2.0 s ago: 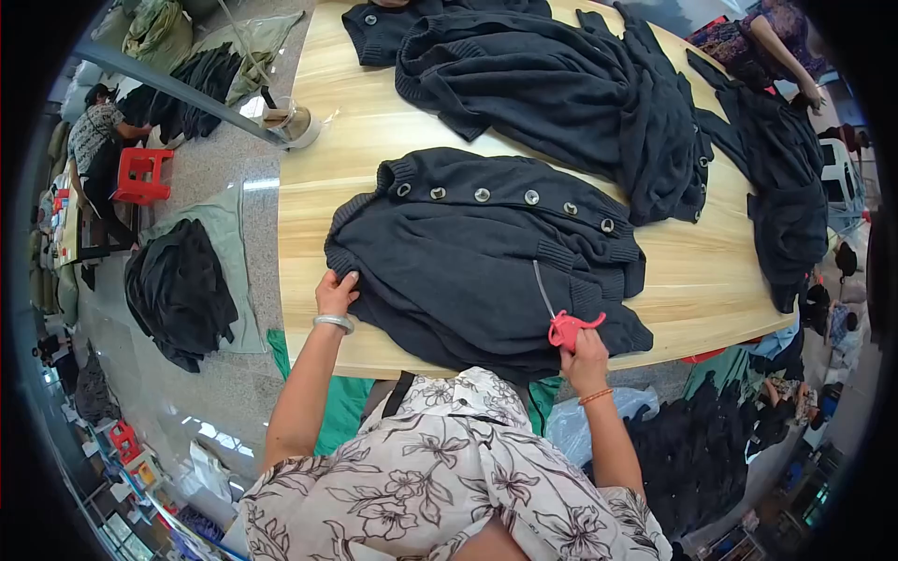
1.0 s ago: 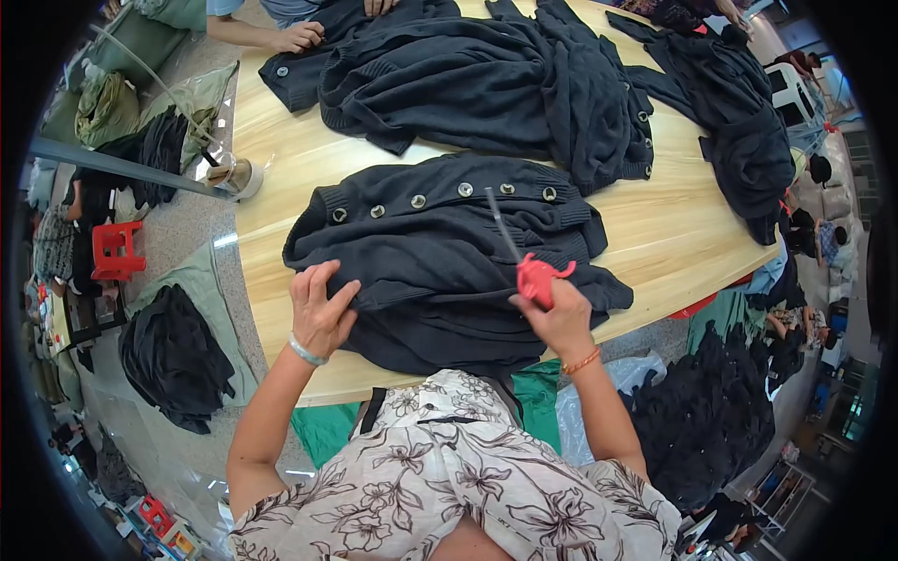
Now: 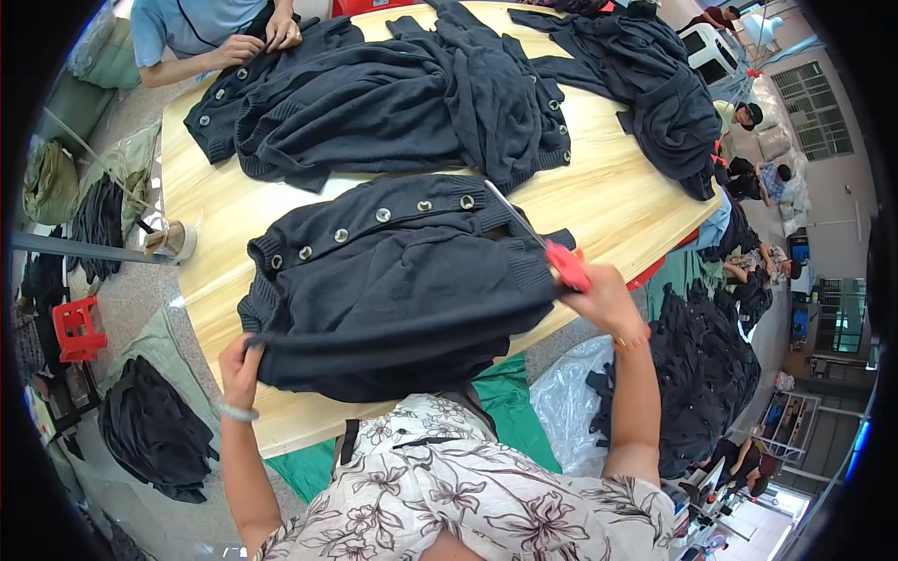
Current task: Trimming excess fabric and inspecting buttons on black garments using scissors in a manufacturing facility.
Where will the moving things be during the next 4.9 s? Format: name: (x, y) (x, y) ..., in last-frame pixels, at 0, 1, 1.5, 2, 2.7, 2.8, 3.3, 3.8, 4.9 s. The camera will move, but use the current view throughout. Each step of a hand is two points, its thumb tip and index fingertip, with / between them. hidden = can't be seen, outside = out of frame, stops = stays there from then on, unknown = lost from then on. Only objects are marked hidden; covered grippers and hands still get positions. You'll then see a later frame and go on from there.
red air blow gun with metal nozzle: (564, 262) (541, 294) (540, 293) (491, 306) (377, 339) (396, 335) (448, 320) hidden (517, 142)
black buttoned cardigan: (407, 302) (405, 293) (391, 302) (384, 300) (375, 294) (381, 298) (384, 303) (367, 263) hidden
left hand: (258, 341)/(262, 345) (499, 308)/(507, 271) (499, 312)/(509, 275) (493, 311)/(497, 272) (286, 331)/(263, 302) (287, 329)/(270, 306) (269, 239)/(269, 234) (157, 258)/(151, 255) (490, 303)/(482, 261)
right hand: (561, 295)/(564, 281) (563, 299)/(563, 296) (549, 305)/(557, 296) (503, 320)/(512, 307) (395, 347)/(404, 334) (408, 344)/(416, 332) (465, 331)/(463, 313) (373, 323)/(350, 300) (509, 161)/(525, 151)

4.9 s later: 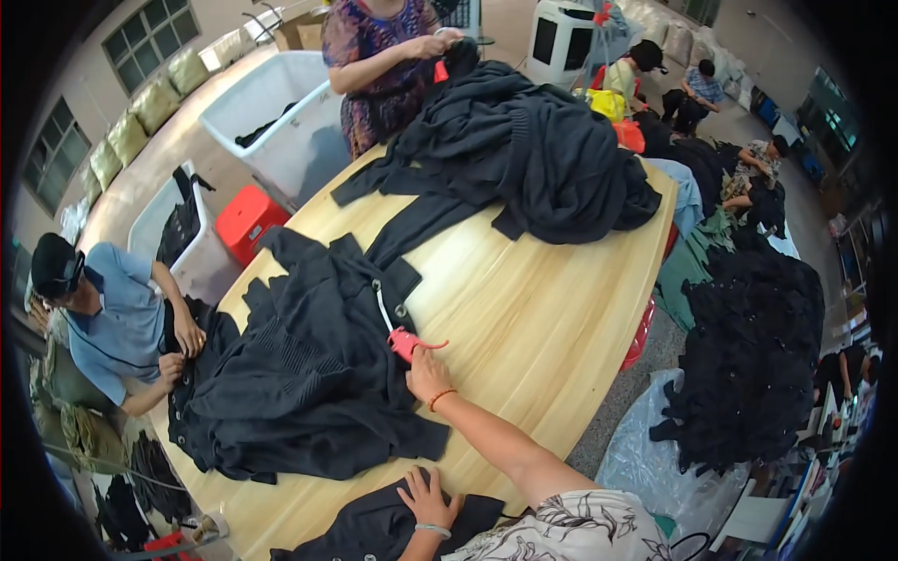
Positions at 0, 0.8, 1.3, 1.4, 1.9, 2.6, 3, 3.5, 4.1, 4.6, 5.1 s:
red air blow gun with metal nozzle: (406, 344) (614, 386) (574, 389) (545, 374) (513, 234) (466, 255) (438, 256) (447, 252) (444, 249) (447, 239) (449, 222)
black buttoned cardigan: (344, 330) (535, 459) (514, 448) (492, 409) (519, 184) (432, 249) (412, 262) (423, 257) (433, 243) (419, 233) (414, 207)
left hand: (460, 498)/(433, 469) (437, 473)/(415, 441) (534, 453)/(479, 444) (543, 412)/(499, 396) (506, 197)/(504, 189) (434, 278)/(410, 280) (430, 307)/(404, 301) (429, 291)/(403, 291) (423, 277)/(419, 259) (426, 280)/(411, 275) (426, 258)/(412, 254)
right hand: (407, 369)/(419, 347) (591, 431)/(594, 411) (569, 443)/(568, 412) (552, 429)/(540, 398) (520, 248)/(510, 246) (479, 264)/(482, 261) (453, 263)/(456, 265) (461, 259)/(461, 259) (457, 257)/(460, 257) (462, 249)/(466, 248) (463, 230)/(466, 230)

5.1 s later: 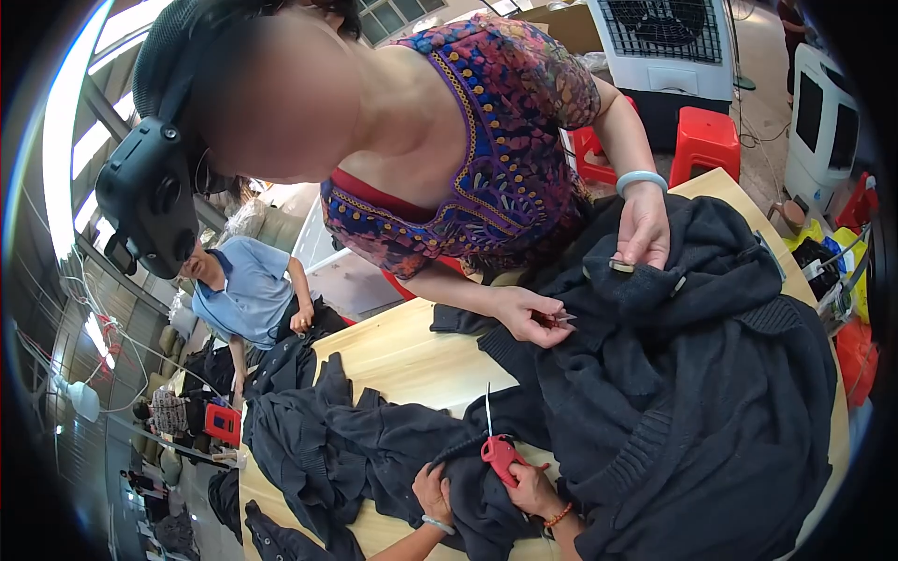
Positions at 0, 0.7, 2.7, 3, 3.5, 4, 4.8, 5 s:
red air blow gun with metal nozzle: (501, 456) (498, 456) (508, 450) (514, 449) (508, 449) (519, 480) (516, 500) (573, 546)
black buttoned cardigan: (435, 456) (442, 469) (455, 469) (458, 469) (457, 468) (466, 476) (460, 481) (460, 485)
left hand: (446, 478)/(441, 464) (451, 478)/(444, 465) (461, 509)/(442, 491) (466, 506)/(445, 488) (462, 506)/(443, 488) (468, 516)/(455, 499) stops
right hand: (500, 477)/(508, 475) (497, 478)/(507, 476) (507, 471)/(513, 470) (507, 471)/(519, 470) (503, 471)/(515, 470) (514, 499)/(525, 497) (514, 520)/(522, 516) (547, 554)/(548, 545)

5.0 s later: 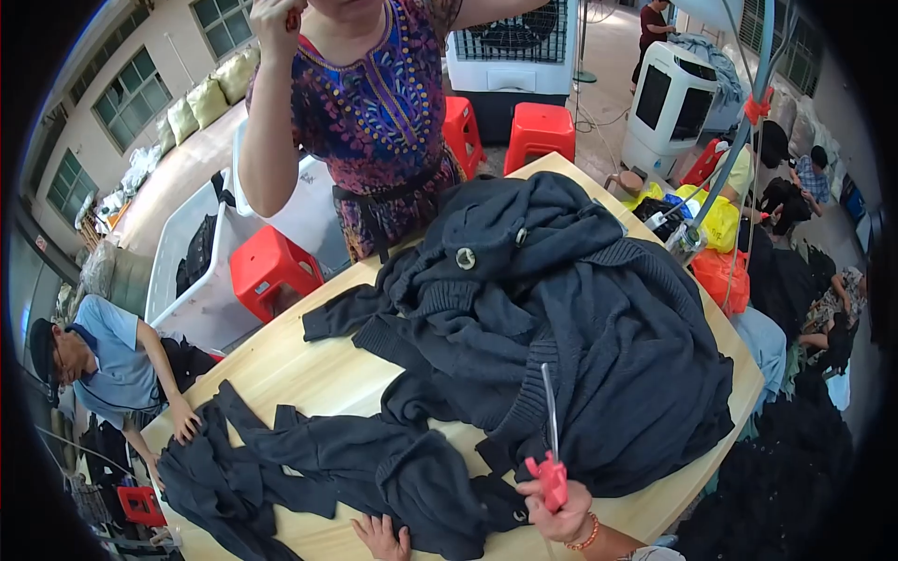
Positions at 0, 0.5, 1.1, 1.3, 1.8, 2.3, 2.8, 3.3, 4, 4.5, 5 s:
red air blow gun with metal nozzle: (551, 477) (493, 451) (475, 447) (450, 470) (462, 429) (447, 487) (448, 482) (450, 488) (449, 487) (452, 488) (453, 480)
right hand: (529, 499)/(523, 488) (487, 475)/(482, 455) (470, 473)/(465, 454) (454, 496)/(466, 487) (457, 451)/(463, 442) (448, 511)/(463, 499) (451, 502)/(464, 489) (452, 507)/(462, 494) (452, 505)/(461, 492) stops

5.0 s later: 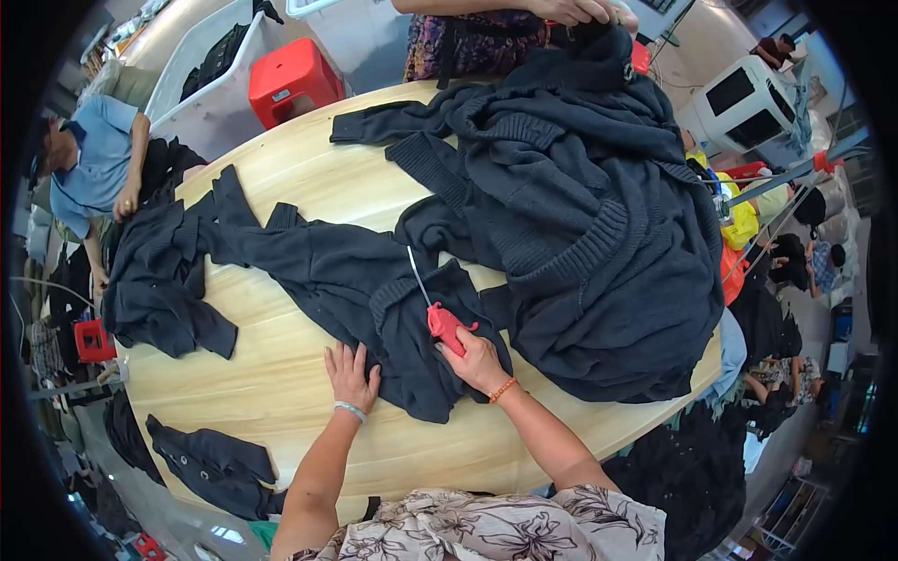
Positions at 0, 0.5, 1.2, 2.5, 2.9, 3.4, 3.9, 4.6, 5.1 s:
red air blow gun with metal nozzle: (443, 325) (481, 358) (474, 324) (470, 315) (476, 319) (472, 324) (465, 323) (482, 363) (601, 354)
black buttoned cardigan: (379, 302) (379, 302) (379, 302) (379, 302) (379, 302) (379, 302) (398, 317) (434, 417) (450, 419)
right hand: (441, 346)/(452, 341) (479, 377)/(489, 370) (464, 352)/(484, 332) (463, 342)/(481, 323) (467, 346)/(484, 332) (466, 350)/(483, 335) (460, 354)/(477, 337) (480, 396)/(483, 379) (585, 375)/(594, 363)

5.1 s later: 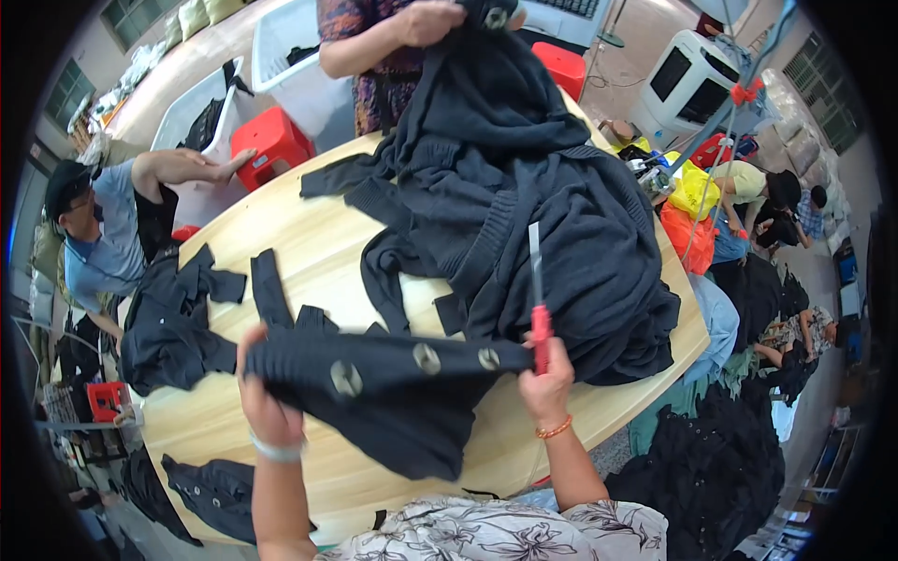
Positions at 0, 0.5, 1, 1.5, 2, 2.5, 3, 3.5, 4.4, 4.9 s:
red air blow gun with metal nozzle: (540, 331) (507, 339) (507, 300) (426, 374) (667, 358) (525, 413) (303, 542) (277, 479) (248, 459) (280, 515)
black buttoned cardigan: (393, 393) (393, 364) (402, 374) (381, 378) (438, 411) (442, 461) (303, 536) (236, 504) (225, 509) (239, 504)
left hand: (252, 358)/(258, 323) (290, 301)/(297, 282) (387, 380)/(395, 356) (408, 415)/(411, 391) (361, 399)/(366, 373) (415, 498)/(395, 434) outside/(298, 559) (191, 521)/(180, 510) (178, 502)/(172, 493) (225, 517)/(216, 513)
right hand: (530, 354)/(533, 339) (507, 363)/(517, 351) (498, 323)/(505, 312) (432, 416)/(435, 382) (621, 385)/(631, 367) (487, 441)/(495, 417) (311, 560)/(304, 534) (283, 502)/(285, 484) (258, 469)/(251, 464) (288, 523)/(284, 515)

